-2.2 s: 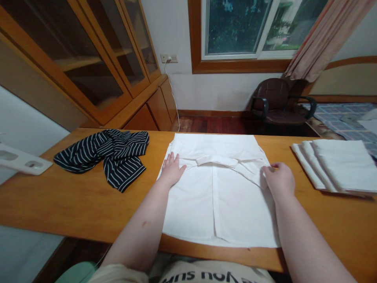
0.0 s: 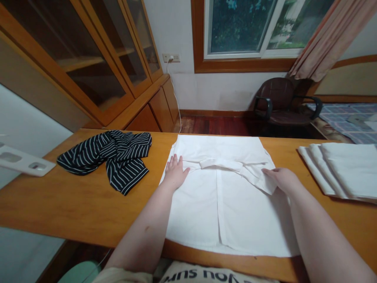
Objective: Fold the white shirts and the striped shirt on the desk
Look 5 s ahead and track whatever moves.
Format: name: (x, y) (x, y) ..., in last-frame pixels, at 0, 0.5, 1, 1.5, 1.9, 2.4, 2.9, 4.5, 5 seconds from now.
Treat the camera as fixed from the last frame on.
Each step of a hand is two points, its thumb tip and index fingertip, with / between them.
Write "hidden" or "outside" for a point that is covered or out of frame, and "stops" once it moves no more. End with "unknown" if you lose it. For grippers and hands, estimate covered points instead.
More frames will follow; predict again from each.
right hand: (263, 171)/(268, 178) (263, 166)/(262, 169) (265, 168)/(270, 174) (234, 156)/(238, 149) (235, 163)/(239, 152) (251, 164)/(258, 155) (252, 163)/(256, 156) (258, 133)/(261, 131) (298, 155)/(298, 154)

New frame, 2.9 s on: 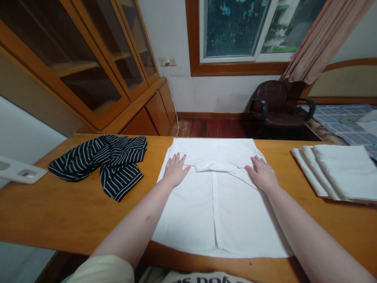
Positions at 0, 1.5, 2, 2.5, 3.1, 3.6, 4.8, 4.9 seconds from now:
white shirt: (215, 188) (216, 184) (219, 183) (221, 198) (223, 205) stops
left hand: (189, 166)/(185, 155) (178, 136)/(176, 134) (155, 157)/(152, 152) (151, 198)/(145, 199) (149, 223)/(151, 225) (149, 220)/(153, 224) (164, 175)/(165, 174) (169, 174)/(168, 170)
right hand: (247, 166)/(252, 158) (253, 135)/(255, 134) (291, 158)/(291, 157) unknown

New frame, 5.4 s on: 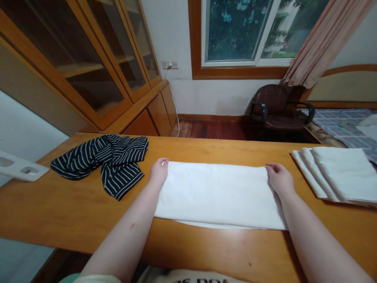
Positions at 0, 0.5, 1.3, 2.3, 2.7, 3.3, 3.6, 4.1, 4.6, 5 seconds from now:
white shirt: (219, 193) (218, 188) (217, 187) (213, 189) (220, 189) (219, 188) (219, 189) (210, 183) (209, 184) (210, 192)
left hand: (167, 160)/(169, 160) (168, 158)/(168, 157) (210, 171)/(210, 163) (168, 164)/(169, 156) (207, 193)/(208, 180) (174, 192)/(177, 179) (160, 193)/(158, 181) (170, 179)/(169, 165) (172, 197)/(177, 182) (185, 256)/(187, 229)
right hand: (268, 166)/(266, 165) (267, 164)/(266, 163) (212, 176)/(212, 164) (253, 169)/(259, 161) (212, 197)/(210, 181) (258, 202)/(258, 187) (275, 206)/(279, 193) (260, 178)/(263, 166) (218, 199)/(214, 194) (224, 188)/(220, 181)

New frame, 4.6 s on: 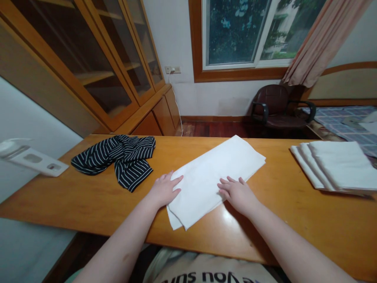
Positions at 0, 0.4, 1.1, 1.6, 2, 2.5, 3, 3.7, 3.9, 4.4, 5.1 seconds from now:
white shirt: (212, 178) (213, 185) (215, 188) (210, 184) (212, 180) (211, 174) stops
left hand: (179, 189)/(182, 177) (192, 237)/(193, 217) (206, 244)/(215, 235) (192, 205)/(194, 209) (181, 190)/(197, 182) (200, 192)/(200, 190) (199, 181)/(195, 172) (193, 172)/(190, 167) (192, 171)/(190, 171) (192, 172)/(188, 162) (200, 175)/(200, 165)
right hand: (221, 191)/(217, 187) (226, 181)/(223, 175) (250, 193)/(242, 190) (248, 218)/(233, 199) (239, 200)/(231, 201) (234, 184)/(232, 190) (232, 172)/(235, 181) (230, 170)/(234, 177) (229, 167)/(232, 172) (231, 168)/(233, 167) (228, 175)/(225, 166)

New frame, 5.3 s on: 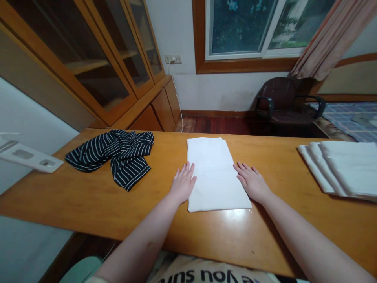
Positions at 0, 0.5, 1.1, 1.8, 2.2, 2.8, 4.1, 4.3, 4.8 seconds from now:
white shirt: (213, 174) (212, 173) (212, 176) (216, 193) (218, 187) (213, 176) (215, 175) (215, 175) (211, 176)
left hand: (195, 176)/(194, 164) (206, 222)/(211, 203) (207, 210)/(217, 202) (192, 240)/(208, 205) (199, 202)/(201, 192) (193, 179)/(191, 182) (212, 174)/(213, 162) (207, 167)/(206, 157) (195, 159)/(197, 155)
right hand: (238, 176)/(234, 165) (239, 193)/(233, 182) (248, 196)/(235, 190) (240, 207)/(231, 201) (239, 190)/(236, 188) (235, 171)/(236, 175) (208, 167)/(209, 158) (212, 166)/(212, 157) (225, 166)/(227, 156)

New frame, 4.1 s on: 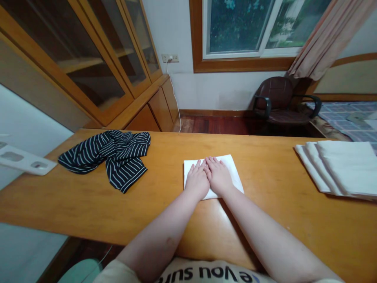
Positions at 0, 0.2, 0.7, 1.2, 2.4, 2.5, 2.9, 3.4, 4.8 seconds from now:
white shirt: (213, 176) (212, 176) (209, 177) (211, 176) (212, 176) (212, 176) (213, 178) (215, 185) outside
left hand: (209, 175)/(211, 163) (205, 168)/(204, 158) (193, 161)/(194, 156) (211, 175)/(207, 163) (197, 173)/(188, 160) (198, 170)/(188, 158) (200, 171)/(195, 164) (196, 173)/(194, 164) (196, 169)/(197, 167)
right hand: (206, 168)/(206, 159) (210, 167)/(210, 158) (222, 167)/(225, 157) (215, 174)/(217, 162) (229, 173)/(237, 160) (230, 172)/(240, 159) (231, 171)/(240, 159) (234, 179)/(226, 177) outside

